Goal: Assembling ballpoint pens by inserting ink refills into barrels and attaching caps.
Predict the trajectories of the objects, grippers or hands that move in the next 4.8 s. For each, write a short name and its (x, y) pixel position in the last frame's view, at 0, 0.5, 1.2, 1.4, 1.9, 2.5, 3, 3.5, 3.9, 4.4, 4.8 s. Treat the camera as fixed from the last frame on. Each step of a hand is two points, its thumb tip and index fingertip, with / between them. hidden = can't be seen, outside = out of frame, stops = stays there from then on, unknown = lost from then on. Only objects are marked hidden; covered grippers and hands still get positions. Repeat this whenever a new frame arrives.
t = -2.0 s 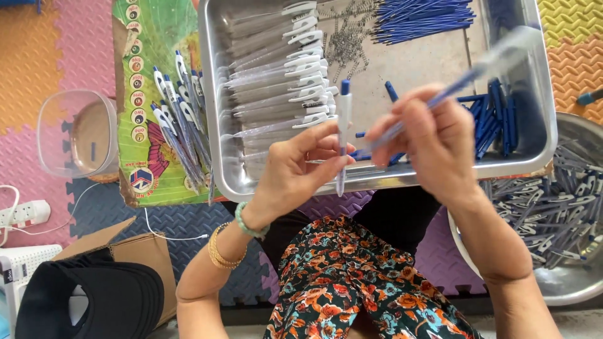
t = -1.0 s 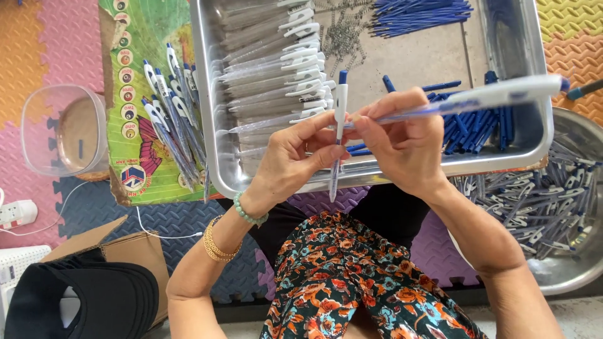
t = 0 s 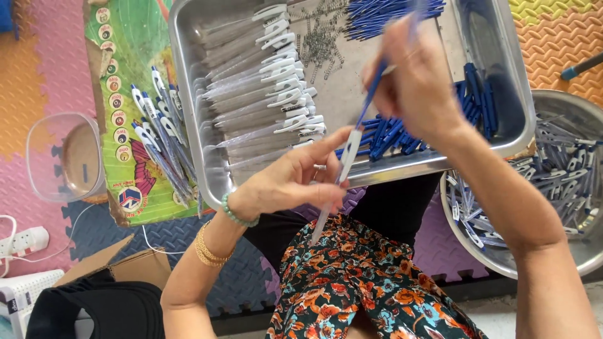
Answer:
blue and white ballpoint pen: (413, 24) (419, 69) hidden hidden hidden hidden (435, 14) (457, 34) (451, 107) (409, 109) (406, 115)
clear pen barrel with white clip: (337, 184) (302, 179) (266, 53) (255, 32) (255, 35) hidden hidden hidden hidden hidden hidden
clear pen barrel with white clip: hidden hidden hidden hidden hidden hidden (167, 167) (134, 170) (229, 136) (301, 143) (303, 145)
blue pen plunger tube: (376, 81) (407, 86) (415, 88) stops
thin blue ink refill: (361, 118) (347, 85) (351, 28) (353, 14) hidden hidden hidden hidden hidden hidden hidden
blue pen plunger tube: hidden hidden hidden hidden hidden hidden hidden hidden (193, 82) (289, 89) (297, 91)
left hand: (336, 199)/(354, 129) (307, 179)/(327, 114) (266, 52)/(287, 33) (269, 23)/(268, 26) (270, 25)/(279, 23) (241, 74)/(254, 53) (153, 143)/(138, 128) (139, 169)/(129, 152) (233, 152)/(228, 116) (302, 157)/(306, 119) (306, 160)/(311, 124)
right hand: (397, 29)/(374, 79) (415, 95)/(415, 99) unknown

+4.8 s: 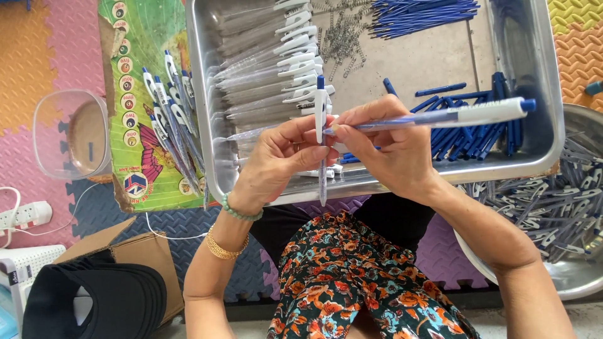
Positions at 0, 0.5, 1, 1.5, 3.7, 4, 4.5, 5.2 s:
blue and white ballpoint pen: (435, 118) (370, 222) (430, 53) (497, 34) hidden hidden (532, 88) (543, 73)
clear pen barrel with white clip: (321, 139) (327, 142) (343, 165) (331, 195) hidden hidden hidden hidden
blue pen plunger tube: (320, 82) (327, 81) (368, 106) (446, 55) hidden hidden hidden hidden
left hand: (324, 155)/(331, 119) (329, 149)/(331, 120) (340, 174)/(359, 133) (334, 201)/(364, 138) (262, 42)/(276, 23) (246, 29)/(267, 5) (173, 150)/(158, 139) (177, 144)/(169, 140)
right hand: (342, 135)/(356, 121) (337, 159)/(336, 160) (372, 108)/(365, 106) (486, 19)/(473, 32) outside outside (559, 28)/(517, 46) (559, 39)/(505, 64)

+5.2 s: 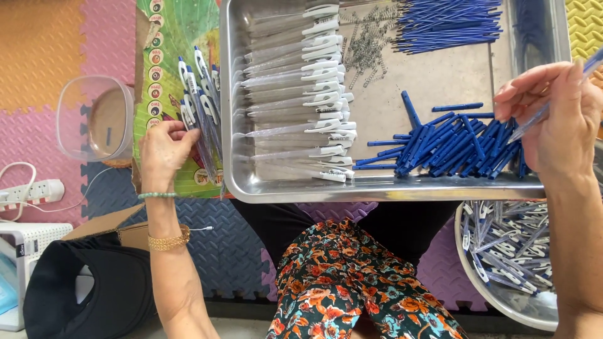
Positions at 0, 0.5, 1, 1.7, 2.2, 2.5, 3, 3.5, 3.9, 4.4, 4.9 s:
blue and white ballpoint pen: (558, 98) (566, 123) (467, 123) (458, 133) (385, 236) (512, 141) (462, 72) (520, 73) (544, 84) (520, 75) (517, 72)
clear pen barrel with white clip: (196, 139) (150, 120) (327, 152) (345, 154) (349, 157) (359, 159) (363, 183) (329, 195) (368, 140) (336, 102) (329, 38)
blue pen plunger tube: hidden (107, 75) (326, 90) (346, 97) (355, 96) (380, 102) (400, 122) (451, 119) (460, 110) (473, 97) (466, 72)
thin blue ink refill: hidden hidden hidden hidden hidden hidden hidden (412, 152) (418, 133) (408, 98) (428, 73)
left hand: (195, 135)/(186, 131) (156, 120)/(148, 95) (323, 158)/(336, 125) (343, 160)/(350, 127) (348, 161)/(351, 128) (362, 162)/(371, 131) (362, 188)/(386, 139) (335, 191)/(366, 142) (386, 155)/(400, 110) (362, 115)/(358, 106) (346, 31)/(341, 35)
right hand: (576, 67)/(522, 87) outside/(567, 93) (367, 146)/(378, 128) (364, 144)/(376, 136) (353, 168)/(354, 174) (429, 115)/(419, 142) (409, 100)/(414, 117) (473, 95)/(470, 105) (501, 84)/(491, 91) (474, 104)/(467, 82) (501, 5)/(480, 22)

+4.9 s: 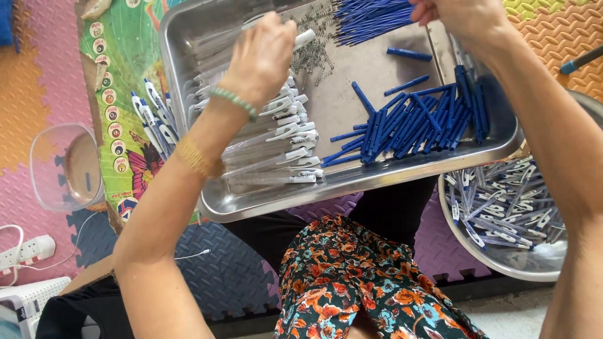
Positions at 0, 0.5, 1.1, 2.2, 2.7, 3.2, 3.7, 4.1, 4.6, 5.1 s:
blue and white ballpoint pen: (456, 45) (400, 32) (409, 92) (510, 143) (455, 148) (398, 146) (402, 155) (369, 235) (405, 152) (503, 46)
clear pen barrel with white clip: (269, 49) (260, 11) (244, 88) hidden hidden hidden hidden hidden hidden hidden
clear pen barrel with white clip: hidden hidden hidden (166, 165) (239, 174) (304, 177) (312, 177) (312, 176) (323, 186) (322, 234)
thin blue ink refill: (363, 68) (378, 44) (396, 47) stops
blue pen plunger tube: hidden hidden hidden hidden (208, 120) (292, 122) (299, 126) (297, 123) (329, 134) (398, 81)
left hand: (284, 39)/(280, 43) (291, 19)/(288, 24) (256, 97)/(261, 76) (157, 157)/(155, 162) (244, 183)/(251, 154) (301, 184)/(308, 150) (311, 187)/(312, 152) (315, 185)/(310, 149) (322, 195)/(331, 158) (321, 237)/(341, 166)
right hand: outside/(410, 3) (407, 35)/(402, 30) (414, 92)/(403, 80) (462, 134)/(447, 126) (372, 162)/(374, 157) (323, 163)/(328, 154) (317, 169)/(326, 162) (319, 186)/(318, 183) (332, 132)/(315, 132) (426, 38)/(421, 52)

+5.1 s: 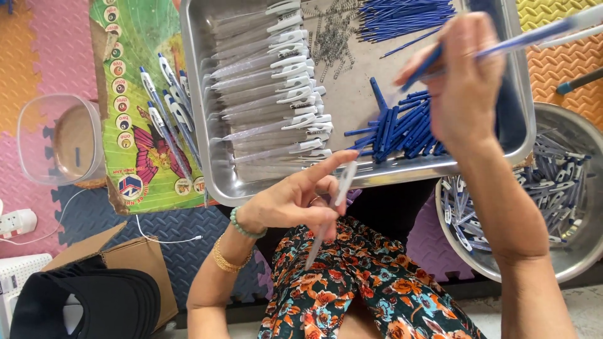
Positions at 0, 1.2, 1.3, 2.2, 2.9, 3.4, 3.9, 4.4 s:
blue and white ballpoint pen: (528, 40) hidden hidden (498, 3) (514, 115) (484, 138) (416, 140) (407, 138)
clear pen barrel with white clip: (331, 215) (280, 34) (277, 23) hidden hidden hidden hidden hidden
clear pen barrel with white clip: hidden hidden hidden hidden (173, 140) (159, 141) (302, 151) (308, 152)
blue pen plunger tube: hidden hidden hidden hidden hidden (102, 93) (297, 93) (306, 94)
left hand: (330, 217)/(355, 150) (284, 23)/(292, 29) (296, 7)/(294, 14) (191, 102)/(190, 76) (177, 143)/(163, 131) (171, 141)/(168, 125) (305, 163)/(311, 123) (315, 159)/(311, 127)
right hand: (455, 26)/(447, 41) outside outside outside (510, 99)/(461, 109) (406, 145)/(412, 122) (332, 151)/(340, 134) (325, 144)/(335, 135)

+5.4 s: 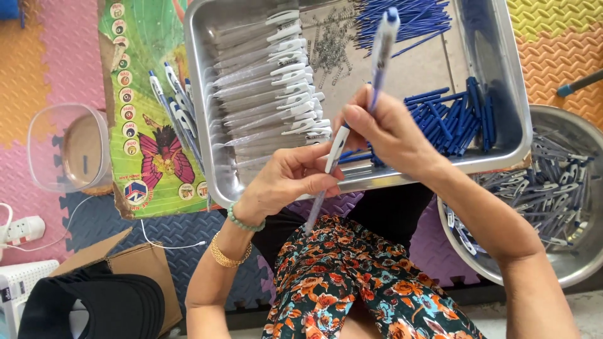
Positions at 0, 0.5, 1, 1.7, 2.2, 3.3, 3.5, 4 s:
blue and white ballpoint pen: (380, 71) (446, 47) (395, 39) (463, 15) (434, 12) (406, 68) (448, 83) (524, 162)
clear pen barrel with white clip: (326, 179) (321, 197) (332, 99) (272, 39) (325, 46) (257, 20) (261, 24) (261, 24)
blue pen plunger tube: (347, 123) (422, 101) hidden hidden hidden hidden hidden hidden
thin blue ink refill: hidden (319, 205) (337, 97) (387, 32) hidden hidden hidden hidden
left hand: (332, 182)/(337, 142) (329, 194)/(352, 136) (334, 103)/(349, 88) (290, 28)/(308, 27) (340, 48)/(343, 43) (264, 20)/outside (222, 14)/outside (180, 123)/(164, 116)
right hand: (347, 108)/(341, 126) (424, 82)/(422, 99) (382, 74)/(365, 84) (425, 16)/(427, 22) (403, 18)/(408, 22) (414, 78)/(408, 64) (435, 92)/(433, 79) (497, 156)/(468, 133)

